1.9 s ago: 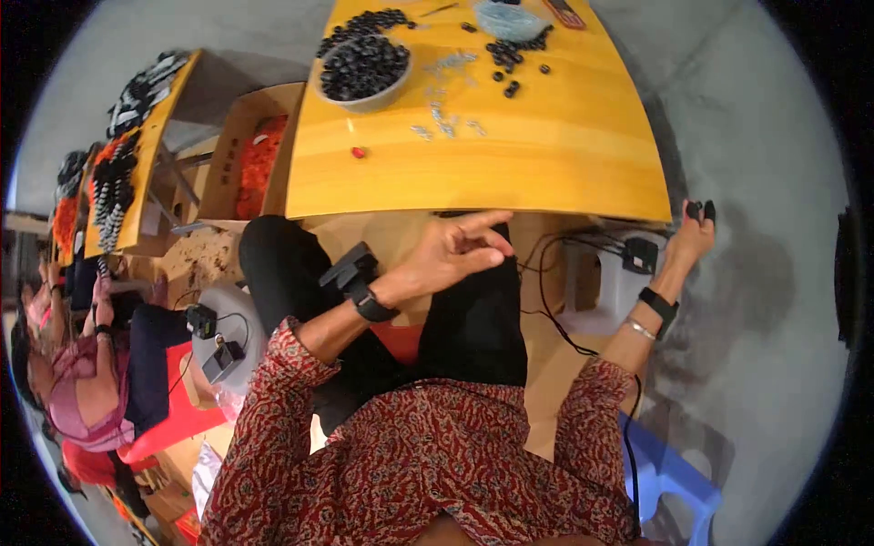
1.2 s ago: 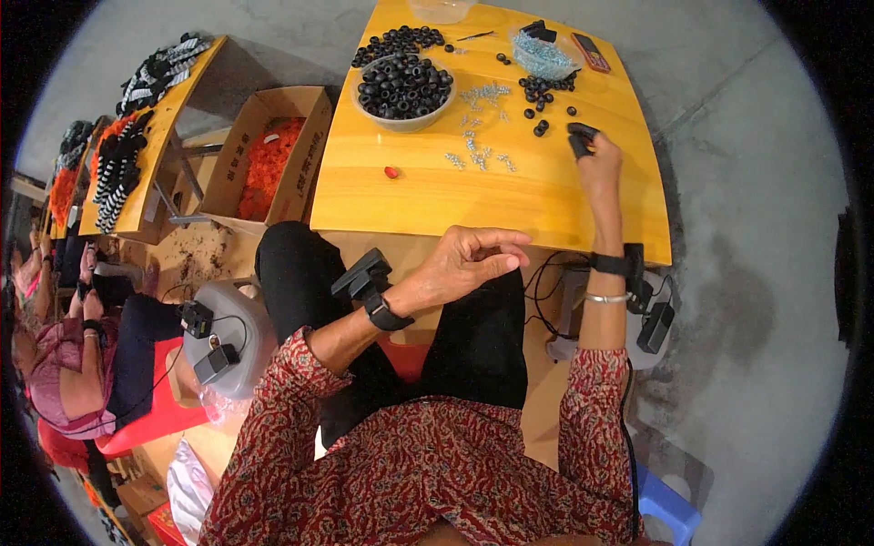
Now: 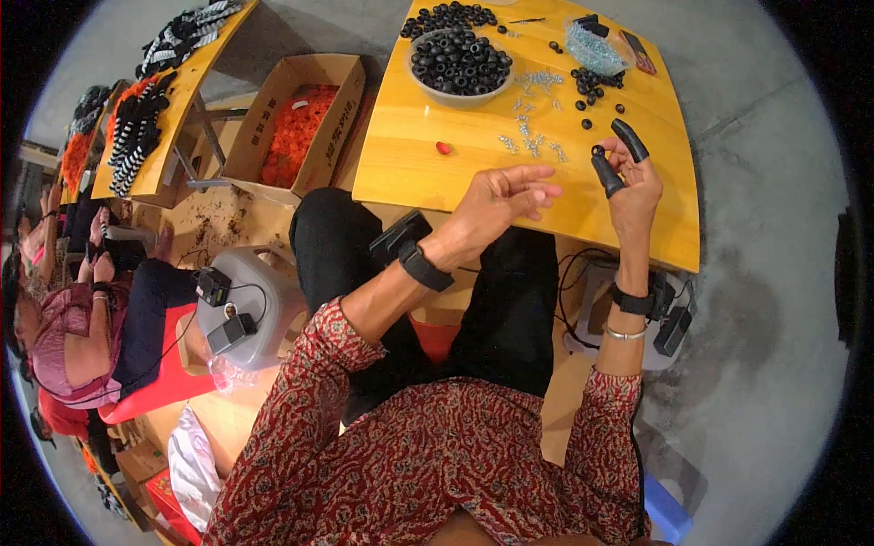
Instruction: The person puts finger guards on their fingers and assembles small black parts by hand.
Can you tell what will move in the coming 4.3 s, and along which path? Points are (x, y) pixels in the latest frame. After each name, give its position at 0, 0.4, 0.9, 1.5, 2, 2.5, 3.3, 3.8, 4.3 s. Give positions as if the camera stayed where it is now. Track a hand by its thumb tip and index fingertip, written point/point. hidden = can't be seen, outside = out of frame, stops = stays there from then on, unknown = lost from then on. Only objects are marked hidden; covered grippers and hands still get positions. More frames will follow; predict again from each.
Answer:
round black plastic bead: (598, 150) (555, 179) (544, 190) (539, 187) stops
left hand: (546, 196)/(552, 177) (536, 178)/(551, 168) stops
right hand: (600, 157)/(614, 127) (564, 190)/(577, 152) (561, 201)/(558, 167) (558, 113)/(555, 100) (554, 117)/(551, 109) (576, 110)/(574, 96) (554, 120)/(557, 116) (553, 113)/(553, 109) (554, 115)/(553, 107)

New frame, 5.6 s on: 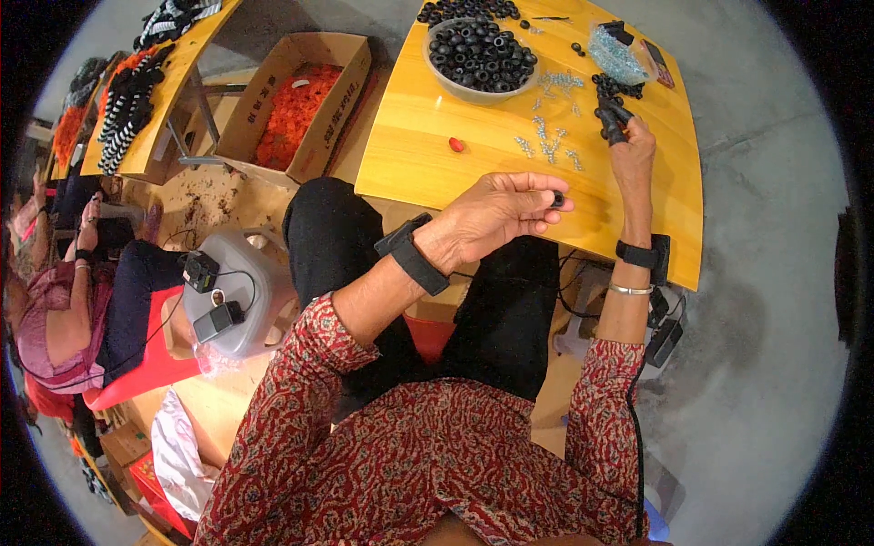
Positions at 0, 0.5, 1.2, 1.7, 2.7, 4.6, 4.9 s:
round black plastic bead: (557, 199) (557, 200) (557, 197) (556, 198) (556, 197) (546, 180) (552, 186)
left hand: (548, 195)/(564, 189) (549, 197)/(563, 190) (549, 194)/(563, 188) (548, 195)/(562, 188) (548, 193)/(561, 187) (534, 173)/(554, 178) (540, 179)/(560, 176)
right hand: (607, 122)/(610, 113) (601, 132)/(605, 121) (587, 121)/(593, 114) (588, 110)/(593, 107) (605, 124)/(605, 119) (610, 125)/(612, 121) (615, 172)/(620, 157)

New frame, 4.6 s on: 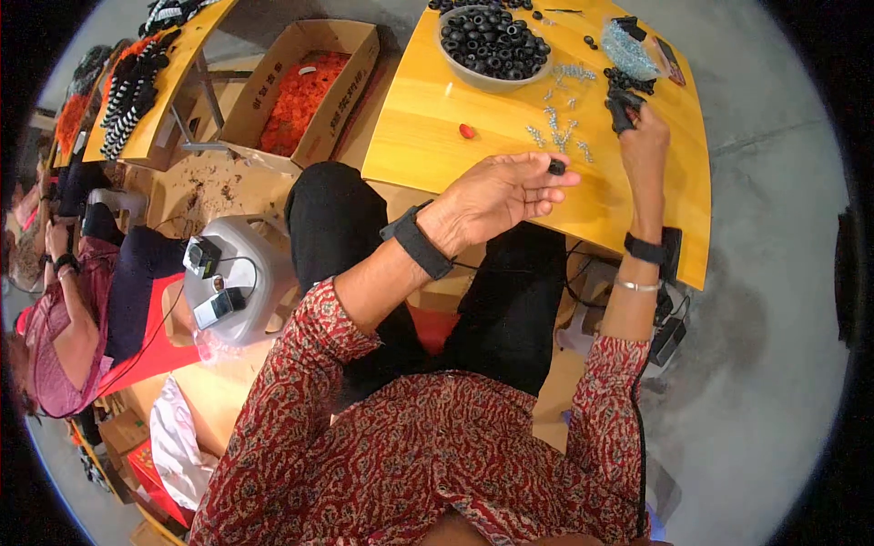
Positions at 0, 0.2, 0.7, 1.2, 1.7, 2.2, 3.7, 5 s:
round black plastic bead: (557, 167) (563, 173) (571, 184) (573, 189) (575, 200) (577, 214) (568, 205) (562, 204)
small silver metal pin: hidden (622, 153) (589, 194) (581, 200) (578, 209) hidden hidden hidden
left hand: (545, 159)/(565, 165) (551, 165)/(571, 163) (560, 184)/(574, 172) (560, 189)/(577, 178) (566, 199)/(582, 189) (566, 209)/(581, 206) (558, 207)/(574, 196) (555, 207)/(571, 196)
right hand: (621, 116)/(623, 112) (626, 163)/(632, 148) (592, 212)/(605, 195) (587, 217)/(598, 199) (586, 223)/(603, 200) (583, 227)/(602, 196) (660, 100)/(664, 101) (663, 120)/(655, 105)

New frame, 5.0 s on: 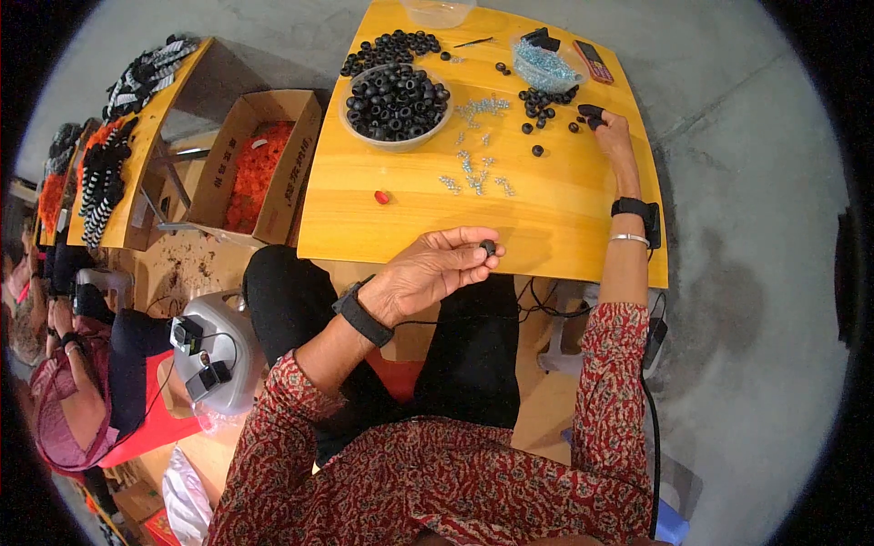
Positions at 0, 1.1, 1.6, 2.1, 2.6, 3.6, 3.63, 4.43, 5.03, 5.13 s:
round black plastic bead: (488, 247) (494, 234) (498, 246) (504, 261) (507, 267) (506, 277) (506, 276) (506, 264) (504, 254) (506, 255)
small black plastic insert: (580, 119) hidden (526, 241) (518, 253) (514, 261) (513, 276) (514, 275) (527, 263) stops
left hand: (479, 252)/(496, 236) (481, 230)/(502, 229) (487, 244)/(507, 237) (499, 252)/(512, 251) (501, 256)/(511, 259) (503, 266)/(510, 268) (504, 266)/(509, 268) (501, 259)/(517, 257) (495, 251)/(508, 245) (494, 249)/(506, 245)
right hand: (599, 127)/(589, 114) (583, 196)/(576, 177) (538, 251)/(531, 232) (523, 263)/(525, 242) (517, 270)/(531, 252) (514, 288)/(528, 266) (514, 288)/(528, 266) (530, 274)/(540, 262) stops

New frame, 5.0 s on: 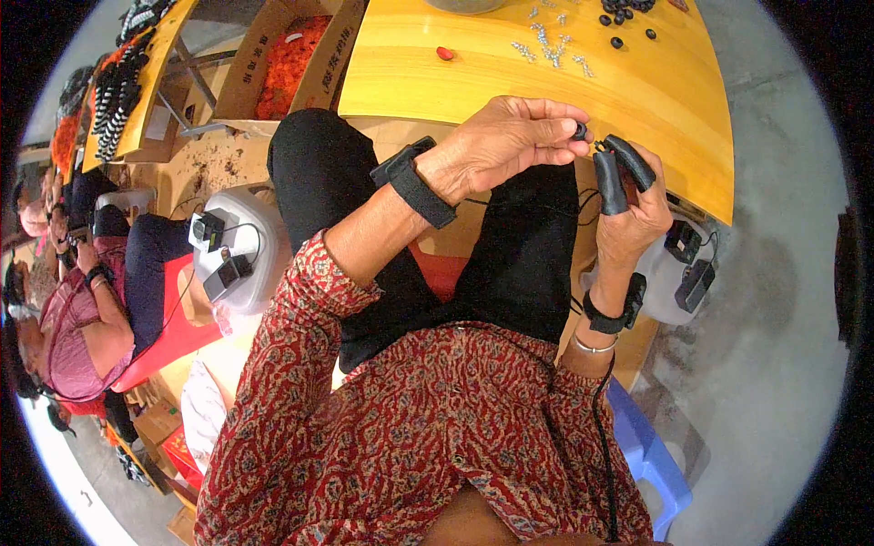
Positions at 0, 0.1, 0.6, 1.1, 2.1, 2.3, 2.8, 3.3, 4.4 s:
round black plastic bead: (579, 131) (581, 132) (587, 136) (587, 137) (587, 138) (586, 140) (586, 147) (584, 150) (581, 172)
right hand: (604, 157)/(618, 145) (601, 156)/(615, 144) (602, 158)/(616, 145) (603, 160)/(616, 148) (597, 160)/(610, 149) (594, 162)/(609, 154) (592, 168)/(605, 164) (590, 170)/(602, 164) (576, 186)/(602, 154)

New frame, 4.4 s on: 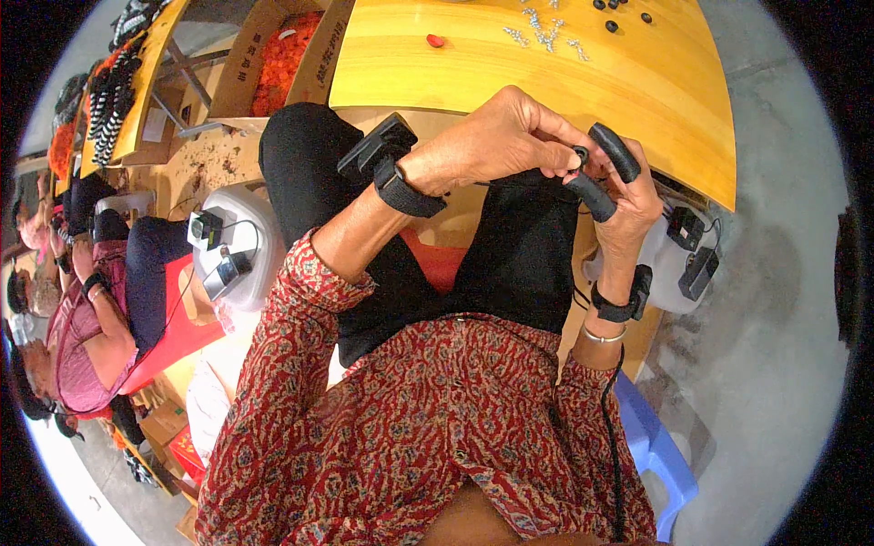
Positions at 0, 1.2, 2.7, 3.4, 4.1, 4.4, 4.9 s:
round black plastic bead: (579, 156) (574, 166) (603, 192) (726, 198) hidden hidden hidden
left hand: (578, 162)/(593, 153) (568, 167)/(579, 138) (595, 238)/(625, 178) (579, 166)/(593, 103) (589, 157)/(608, 131) (580, 130)/(601, 112) (576, 106)/(595, 95)
right hand: (574, 171)/(600, 137) (563, 186)/(571, 161) (586, 206)/(604, 182) (714, 200)/(731, 186) (750, 178)/(754, 163) (686, 46)/(688, 34) (646, 30)/(646, 22)

